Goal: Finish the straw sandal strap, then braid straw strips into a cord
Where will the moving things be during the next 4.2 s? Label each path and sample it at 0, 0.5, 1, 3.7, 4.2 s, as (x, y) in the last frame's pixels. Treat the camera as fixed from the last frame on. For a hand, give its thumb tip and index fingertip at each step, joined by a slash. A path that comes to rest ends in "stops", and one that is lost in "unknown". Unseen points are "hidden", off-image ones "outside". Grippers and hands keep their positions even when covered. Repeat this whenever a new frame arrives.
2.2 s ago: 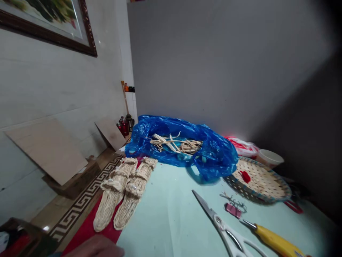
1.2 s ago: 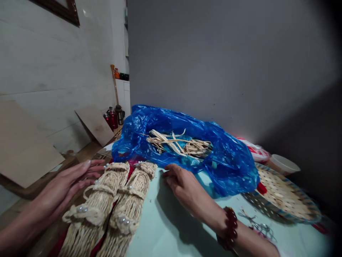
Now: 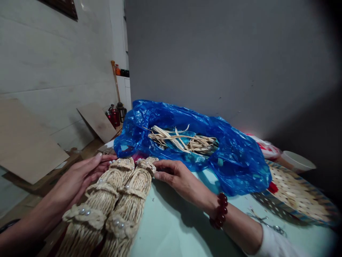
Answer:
woven straw sandal with pearls: (140, 178) (142, 177) (142, 178) (149, 179) (149, 179)
right hand: (155, 174)/(148, 172) (155, 177)/(153, 176) (155, 177)/(153, 176) unknown

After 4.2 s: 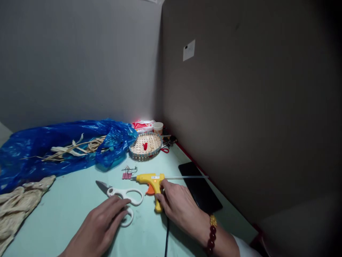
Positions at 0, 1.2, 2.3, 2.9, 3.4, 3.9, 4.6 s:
yellow hot glue gun: (153, 181) (153, 181) (148, 183) (141, 169) (134, 178) (136, 184) (140, 184)
left hand: (126, 213)/(133, 202) (154, 225)/(158, 211) (137, 214)/(148, 210) (135, 178)/(141, 176) (139, 177)/(143, 172) (142, 184)/(141, 177) (149, 186)/(151, 181)
right hand: (160, 194)/(163, 194) (168, 215)/(160, 205) (154, 198)/(152, 191) (147, 190)/(147, 188) (160, 178)/(156, 171) (166, 184)/(161, 184) (164, 183)/(164, 185)

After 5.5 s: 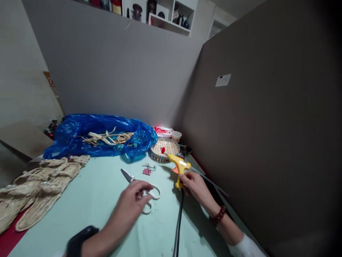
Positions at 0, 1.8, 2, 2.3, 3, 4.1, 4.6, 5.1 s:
white-handled scissors: (137, 186) hidden (169, 186) (174, 151) stops
pink binder clip: (146, 171) (140, 173) (135, 174) (131, 179) (132, 170) (126, 163) (129, 166) (137, 168)
thin metal wire clip: (150, 167) (145, 175) (140, 177) (139, 180) (133, 177) (137, 164) (141, 161) (148, 164)
left hand: (152, 195)/(154, 190) (142, 172)/(145, 173) (139, 174)/(142, 172) (134, 179)/(138, 177) (134, 160)/(138, 161) (129, 158)/(129, 154) (127, 157)/(130, 162) (138, 161)/(141, 162)

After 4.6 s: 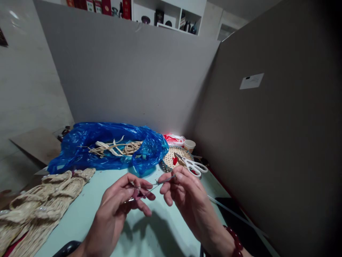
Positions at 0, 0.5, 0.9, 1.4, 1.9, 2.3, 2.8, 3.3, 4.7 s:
pink binder clip: (139, 193) (150, 197) (150, 204) (144, 201) (145, 198) (145, 193) (146, 186) (148, 181) hidden
thin metal wire clip: (154, 186) (164, 193) (165, 200) (160, 194) (157, 188) (160, 181) (157, 181) (157, 181) hidden
left hand: (136, 183)/(141, 190) (152, 191)/(154, 190) (160, 200)/(152, 202) (154, 197)/(151, 206) (150, 193)/(151, 195) (150, 186)/(152, 188) (156, 185)/(152, 193) (154, 181)/(151, 183) (159, 190)/(155, 195)
right hand: (176, 172)/(174, 181) (189, 169)/(186, 181) (189, 165)/(188, 176) (164, 191)/(165, 185) (160, 182)/(157, 183) (166, 176)/(164, 178) (164, 176)/(161, 179) (162, 181)/(164, 184) (157, 178)/(159, 176)

